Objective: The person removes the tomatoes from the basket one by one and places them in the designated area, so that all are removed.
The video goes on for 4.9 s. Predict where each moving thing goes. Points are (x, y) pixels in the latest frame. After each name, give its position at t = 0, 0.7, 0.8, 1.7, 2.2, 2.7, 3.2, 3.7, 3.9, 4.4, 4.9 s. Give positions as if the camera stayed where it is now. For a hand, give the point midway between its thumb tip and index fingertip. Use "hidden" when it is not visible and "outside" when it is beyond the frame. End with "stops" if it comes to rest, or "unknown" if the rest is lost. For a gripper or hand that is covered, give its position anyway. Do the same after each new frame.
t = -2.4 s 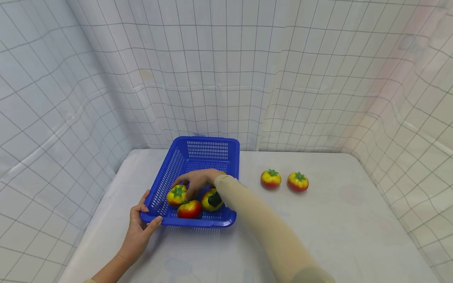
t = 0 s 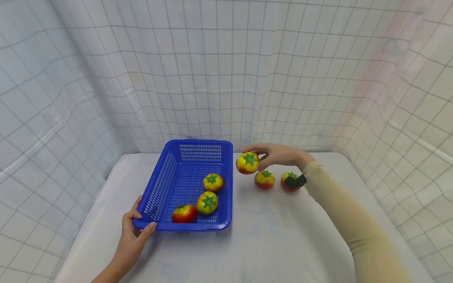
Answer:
red-yellow tomato: (247, 163) (284, 165) (287, 165) (315, 171) (319, 179) stops
right hand: (242, 161) (279, 164) (282, 164) (309, 170) (313, 177) (314, 181) (314, 181) (314, 181) (313, 181) (315, 180) (320, 179)

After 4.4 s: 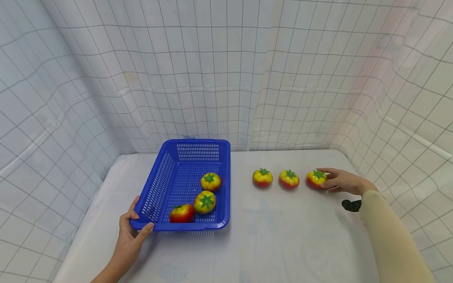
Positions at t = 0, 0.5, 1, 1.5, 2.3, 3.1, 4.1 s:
right hand: (312, 178) (317, 176) (322, 168) (308, 161) (263, 164) (220, 169) (175, 194)

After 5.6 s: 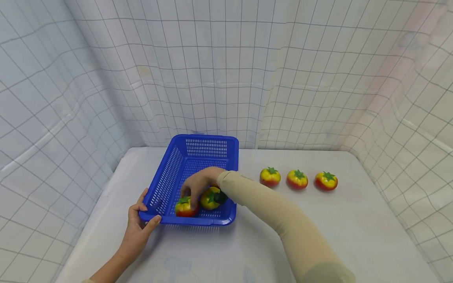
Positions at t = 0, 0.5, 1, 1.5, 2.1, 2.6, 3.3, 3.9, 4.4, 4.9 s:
red-yellow tomato: (187, 208) (185, 207) (184, 207) (182, 204) (187, 190) (198, 177) (228, 165) (252, 167) (265, 177) (268, 189)
right hand: (180, 206) (178, 207) (178, 208) (176, 205) (181, 190) (192, 176) (222, 164) (246, 166) (259, 176) (263, 189)

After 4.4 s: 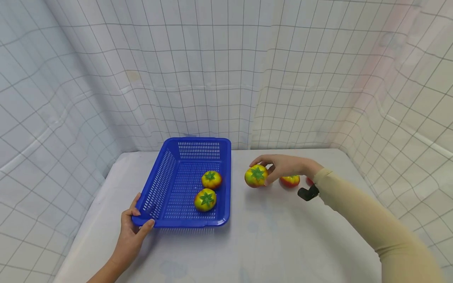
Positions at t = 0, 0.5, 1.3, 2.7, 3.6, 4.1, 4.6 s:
red-yellow tomato: (256, 176) (260, 189) (263, 201) stops
right hand: (251, 175) (255, 188) (258, 201) (261, 201) (266, 199) (267, 183) (252, 165)

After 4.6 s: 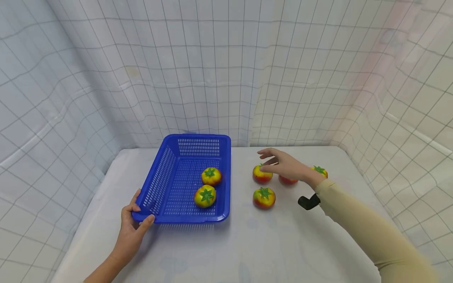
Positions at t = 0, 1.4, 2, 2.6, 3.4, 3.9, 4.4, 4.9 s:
right hand: (251, 162) (198, 156) (199, 169) (202, 175) (204, 177) (202, 178) stops

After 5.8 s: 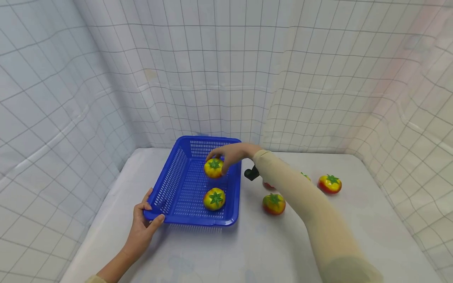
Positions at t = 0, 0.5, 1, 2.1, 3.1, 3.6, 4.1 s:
red-yellow tomato: (214, 168) (226, 162) (246, 165) (281, 180) (308, 202) (308, 206) (309, 207)
right hand: (207, 167) (219, 161) (238, 165) (274, 180) (302, 201) (302, 205) (303, 206)

